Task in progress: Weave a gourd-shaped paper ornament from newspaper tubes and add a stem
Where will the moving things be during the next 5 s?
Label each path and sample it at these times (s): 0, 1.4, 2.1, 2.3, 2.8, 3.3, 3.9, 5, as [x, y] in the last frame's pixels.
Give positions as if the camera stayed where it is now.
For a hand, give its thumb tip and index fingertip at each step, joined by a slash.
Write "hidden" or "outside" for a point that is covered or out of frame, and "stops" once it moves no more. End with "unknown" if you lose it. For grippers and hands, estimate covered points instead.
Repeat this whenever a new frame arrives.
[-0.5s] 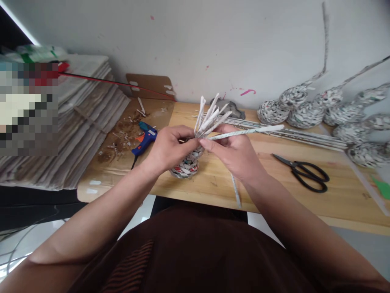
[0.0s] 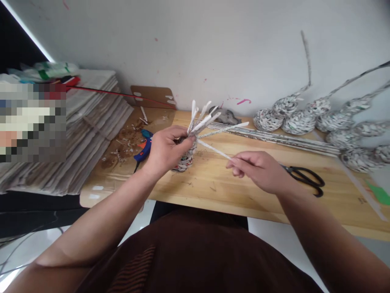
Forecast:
woven newspaper gourd with loose tube ends: [186, 155] [195, 163] [198, 167] [201, 167] [208, 165] [213, 167] [211, 166] [200, 162]
black scissors: [302, 176] [233, 184] [220, 171] [222, 170] [225, 166] [228, 166] [256, 167] [265, 169]
left hand: [194, 138]/[197, 139] [198, 134]/[193, 145] [202, 139]/[199, 148] [205, 140]/[202, 148] [215, 139]/[211, 145] [220, 142]/[215, 150] [216, 139]/[212, 147] [204, 143]/[214, 142]
right hand: [232, 159]/[230, 169] [225, 193]/[234, 193] [214, 182]/[226, 184] [214, 178]/[226, 179] [219, 173]/[229, 171] [222, 171]/[231, 174] [258, 172]/[262, 175] [210, 145]/[207, 148]

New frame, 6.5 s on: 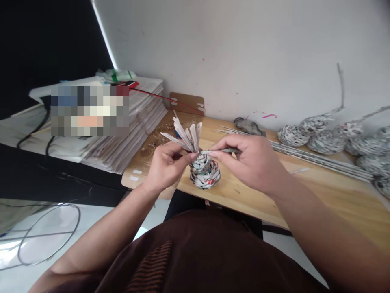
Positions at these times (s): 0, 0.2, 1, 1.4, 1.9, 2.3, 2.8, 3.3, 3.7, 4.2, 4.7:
woven newspaper gourd with loose tube ends: [203, 168] [181, 161] [122, 154] [133, 157] [152, 156] [165, 168] [167, 172] [167, 173] [164, 173] stops
blue hot glue gun: [179, 135] [179, 135] [177, 135] [193, 137] [197, 170] [186, 172] [188, 172] [189, 173] [188, 173] [193, 171] [190, 170]
left hand: [198, 155]/[199, 151] [171, 152]/[172, 146] [102, 152]/[96, 146] [114, 152]/[111, 146] [138, 151]/[138, 145] [149, 159]/[149, 153] stops
right hand: [212, 152]/[211, 155] [222, 118]/[216, 133] [174, 144]/[179, 147] [189, 148]/[191, 144] [193, 191]/[194, 193] [185, 184]/[189, 180] [186, 184]/[190, 183] [186, 184]/[190, 184] [185, 185]/[191, 186] [190, 187]/[192, 186] [190, 186]/[187, 179]

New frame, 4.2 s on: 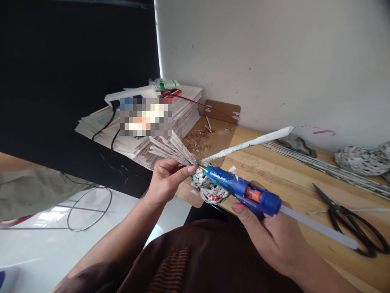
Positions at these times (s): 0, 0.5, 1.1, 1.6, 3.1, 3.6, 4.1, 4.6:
woven newspaper gourd with loose tube ends: [208, 183] [208, 182] [200, 168] [201, 163] [219, 180] stops
blue hot glue gun: [244, 190] [241, 188] [241, 159] hidden [229, 147] stops
left hand: [195, 169]/[195, 160] [196, 167]/[196, 161] [187, 160]/[188, 155] [191, 155]/[192, 150] [233, 170]/[228, 169] [233, 167]/[230, 154] [228, 167]/[225, 153] [227, 166]/[221, 160]
right hand: [235, 205]/[237, 204] [235, 204]/[231, 194] [241, 154]/[234, 162] unknown

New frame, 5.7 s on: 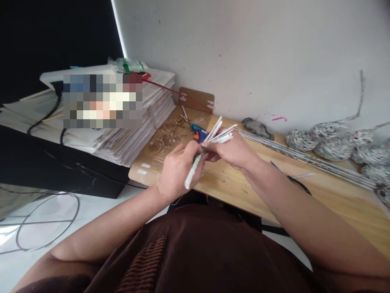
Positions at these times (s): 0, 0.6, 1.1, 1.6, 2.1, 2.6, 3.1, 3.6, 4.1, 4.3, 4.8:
woven newspaper gourd with loose tube ends: [202, 161] [196, 164] [192, 168] [195, 170] [208, 157] [214, 166] [215, 172] [213, 166] [222, 158] [224, 158] [230, 149]
left hand: [202, 157]/[201, 158] [197, 147]/[193, 152] [203, 151]/[193, 149] [210, 158]/[198, 151] [214, 142]/[206, 144] [215, 149]/[213, 153] [221, 151]/[211, 152] [217, 142]/[207, 144] [225, 139]/[215, 141] [230, 138]/[219, 139] [235, 130]/[226, 131]
right hand: [201, 146]/[205, 144] [201, 148]/[206, 147] [206, 155]/[203, 158] [209, 163]/[200, 166] [216, 147]/[217, 145] [218, 150]/[220, 148] [224, 150]/[221, 154] [277, 159]/[274, 169] [262, 157]/[262, 167] [260, 159]/[259, 167] [258, 147]/[259, 159]

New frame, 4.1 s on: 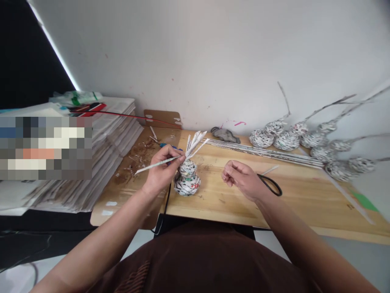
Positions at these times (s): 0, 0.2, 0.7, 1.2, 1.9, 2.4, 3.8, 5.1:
woven newspaper gourd with loose tube ends: [188, 177] [191, 176] [197, 164] [195, 161] [196, 169] [191, 174] [193, 174] [197, 162]
left hand: [187, 157]/[178, 160] [192, 154]/[182, 158] [197, 145]/[190, 148] [194, 145]/[187, 148] [201, 153]/[193, 155] [200, 152]/[194, 153] [199, 156]/[197, 155] [197, 153]/[195, 152]
right hand: [224, 166]/[229, 175] [224, 168]/[227, 175] [221, 156]/[227, 167] [212, 153]/[210, 154] [199, 154]/[203, 155] [202, 154]/[204, 158] [199, 158]/[198, 156] [227, 170]/[219, 166]

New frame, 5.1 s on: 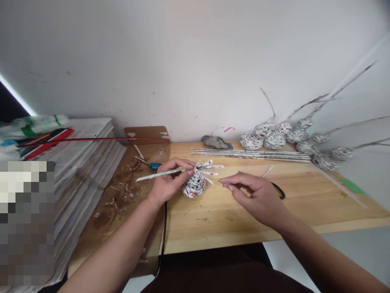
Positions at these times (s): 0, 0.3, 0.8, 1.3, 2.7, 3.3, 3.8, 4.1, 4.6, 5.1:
black scissors: [277, 190] [277, 190] [277, 190] [277, 190] [245, 217] [227, 197] [229, 200] [229, 202] [230, 195] [231, 191]
left hand: [194, 172]/[191, 171] [198, 178]/[196, 175] [199, 179]/[198, 181] [198, 180]/[202, 178] [197, 178]/[198, 177] stops
right hand: [230, 186]/[221, 183] [212, 178]/[206, 174] [204, 177]/[202, 169] [206, 179]/[206, 183] [236, 244]/[246, 227] [222, 214]/[239, 208] [226, 215]/[238, 210] [223, 215]/[233, 213] [229, 204]/[233, 196] [235, 198]/[235, 195]

